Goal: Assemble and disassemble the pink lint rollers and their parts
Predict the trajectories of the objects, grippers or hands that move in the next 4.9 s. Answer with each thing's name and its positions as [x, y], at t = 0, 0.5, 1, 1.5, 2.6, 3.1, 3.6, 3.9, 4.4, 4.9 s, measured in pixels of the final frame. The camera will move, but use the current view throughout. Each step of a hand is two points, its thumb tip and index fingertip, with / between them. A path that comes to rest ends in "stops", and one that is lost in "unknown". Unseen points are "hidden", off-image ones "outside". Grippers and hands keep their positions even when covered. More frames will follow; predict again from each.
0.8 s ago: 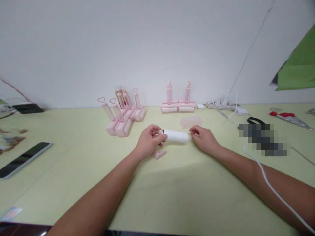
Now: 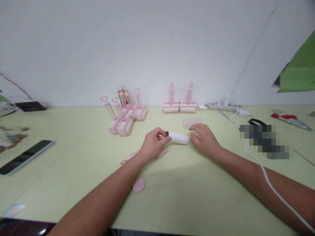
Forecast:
white adhesive paper roll: [178, 138] [184, 137] [214, 115] [212, 117] [211, 115] [212, 115] [208, 116] stops
round pink end cap: [139, 185] [139, 185] [137, 195] hidden hidden [191, 134] stops
pink roller bracket: [162, 153] [162, 153] [162, 153] [162, 153] [162, 153] [162, 153] [159, 142] [171, 143] [187, 152] [188, 157]
clear pink roller handle: [134, 155] [134, 155] [134, 155] [134, 155] [134, 155] [143, 149] [151, 144] [162, 143] [174, 152] [177, 154]
left hand: [172, 139]/[165, 138] [176, 141]/[172, 138] [143, 184]/[145, 177] [173, 178]/[176, 177] [206, 136]/[201, 130] [189, 125]/[192, 120] [155, 145]/[149, 146] [166, 148]/[167, 144] [180, 159]/[175, 151] [182, 165]/[177, 156]
right hand: [191, 136]/[188, 132] [184, 143]/[183, 131] [207, 119]/[212, 120] [206, 124]/[213, 120] [203, 124]/[206, 121] [203, 123]/[207, 118] unknown

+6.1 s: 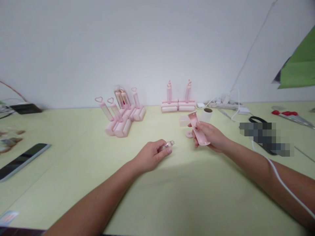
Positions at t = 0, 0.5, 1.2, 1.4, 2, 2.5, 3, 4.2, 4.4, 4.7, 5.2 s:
pink roller bracket: [198, 130] [198, 124] [192, 129] stops
clear pink roller handle: [166, 146] [168, 149] [169, 151] [169, 151] [176, 140] [185, 142] [189, 140] [212, 121] stops
pink heart-shaped handle cap: hidden hidden hidden hidden [163, 143] [169, 150] [168, 146] [166, 149] [166, 150] [176, 156] [199, 145]
left hand: [171, 150]/[164, 155] [173, 153]/[165, 156] [174, 155]/[167, 157] [174, 156]/[168, 157] [167, 146]/[166, 146] [174, 152]/[169, 159] [166, 141]/[170, 158] [173, 151]/[168, 158] [175, 154]/[165, 159] [184, 167]/[172, 162] [186, 167]/[176, 166]
right hand: [195, 124]/[190, 127] [201, 125]/[201, 125] [193, 128]/[193, 128] [190, 129]/[189, 127] [184, 133]/[185, 137] [182, 141]/[177, 142] [186, 141]/[180, 138] [209, 128]/[213, 127] [218, 125]/[223, 128] [189, 164]/[183, 153] [199, 145]/[206, 149]

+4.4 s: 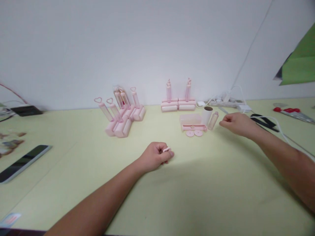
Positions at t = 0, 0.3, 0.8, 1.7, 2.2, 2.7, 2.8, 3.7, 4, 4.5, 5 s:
pink heart-shaped handle cap: [166, 150] [176, 156] [199, 144] [212, 131] stops
translucent pink roller cover: [140, 115] [140, 115] [140, 115] [140, 115] [142, 114] [143, 117] [152, 120] [187, 144] [182, 136] [162, 121] [163, 122]
white adhesive paper roll: hidden hidden hidden hidden hidden hidden hidden [179, 142] [143, 119] [146, 122] [157, 128]
pink roller bracket: [137, 110] [137, 110] [137, 110] [137, 110] [143, 113] [148, 115] [149, 115] [173, 139] [136, 121] [137, 123] [148, 128]
clear pink roller handle: [135, 100] [135, 100] [135, 100] [135, 100] [136, 99] [146, 99] [147, 100] [156, 130] [119, 122] [118, 124] [128, 124]
pink heart-shaped handle cap: [133, 89] [133, 89] [133, 89] [133, 89] [133, 89] [147, 91] [144, 90] [139, 122] [100, 125] [98, 125] [109, 122]
left hand: [175, 154]/[166, 159] [184, 167]/[173, 162] [187, 167]/[176, 166] [173, 152]/[165, 156] [144, 107]/[133, 100] [147, 107]/[144, 106] [151, 108]/[149, 110] [173, 136]/[170, 137] [137, 117]/[136, 117] [138, 120]/[138, 123] [148, 124]/[150, 126]
right hand: [219, 124]/[223, 127] [190, 163]/[183, 153] [200, 144]/[207, 148] [214, 130]/[223, 133] [187, 159]/[192, 159] [181, 159]/[185, 158] [181, 155]/[183, 155] [187, 147]/[181, 143] [180, 137]/[182, 128] [165, 124]/[164, 119] [163, 124]/[159, 127]

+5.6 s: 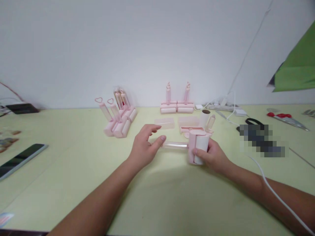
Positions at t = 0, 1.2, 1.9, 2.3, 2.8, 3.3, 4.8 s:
white adhesive paper roll: [201, 149] [189, 176] [189, 177] [189, 169] [190, 148] [185, 151] [184, 156]
pink roller bracket: [192, 147] hidden hidden hidden hidden [138, 150] [139, 149]
round pink end cap: hidden hidden hidden [189, 169] [190, 136] [176, 145] [171, 152]
left hand: [165, 138]/[162, 129] [189, 169]/[181, 170] [187, 174]/[180, 176] [187, 167]/[178, 170] [174, 163]/[174, 163] [164, 157]/[160, 155] [170, 155]/[175, 149]
right hand: [193, 150]/[193, 143] [177, 182]/[178, 174] [180, 188]/[176, 173] [182, 183]/[181, 169] [183, 155]/[185, 147] [183, 161]/[179, 146] [184, 166]/[179, 149]

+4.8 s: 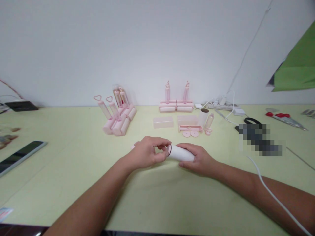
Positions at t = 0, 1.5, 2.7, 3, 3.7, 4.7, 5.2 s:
white adhesive paper roll: [181, 154] [183, 143] [175, 143] [175, 140] [143, 121] [143, 118] [143, 118]
left hand: [167, 153]/[172, 147] [172, 147]/[169, 142] [168, 138]/[166, 141] [167, 137]/[166, 141] [143, 119]/[139, 120] [165, 130]/[166, 121] [145, 143]/[136, 148]
right hand: [181, 164]/[176, 148] [184, 153]/[182, 136] [186, 151]/[182, 137] [187, 149]/[186, 137] [182, 156]/[175, 153] [181, 161]/[174, 152] [180, 162]/[173, 150]

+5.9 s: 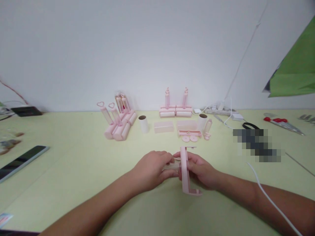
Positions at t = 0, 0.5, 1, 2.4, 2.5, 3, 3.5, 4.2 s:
pink roller bracket: [186, 171] [184, 170] [187, 155] [166, 132] stops
clear pink roller handle: [170, 167] [171, 166] [161, 149] [168, 158] [172, 160] [184, 151] [191, 159] [193, 140]
pink heart-shaped handle cap: hidden hidden hidden hidden hidden [168, 156] [170, 164] [154, 142]
left hand: [180, 175]/[173, 168] [180, 173]/[176, 170] [169, 151]/[164, 155] [175, 161]/[167, 155] [177, 165]/[170, 158] [174, 159]/[174, 157] [182, 166]/[174, 171] [155, 145]/[157, 141]
right hand: [183, 165]/[175, 159] [184, 166]/[176, 164] [183, 149]/[182, 151] [170, 156]/[169, 160] [175, 160]/[175, 162] [187, 149]/[181, 149] [183, 162]/[179, 160] [186, 140]/[187, 141]

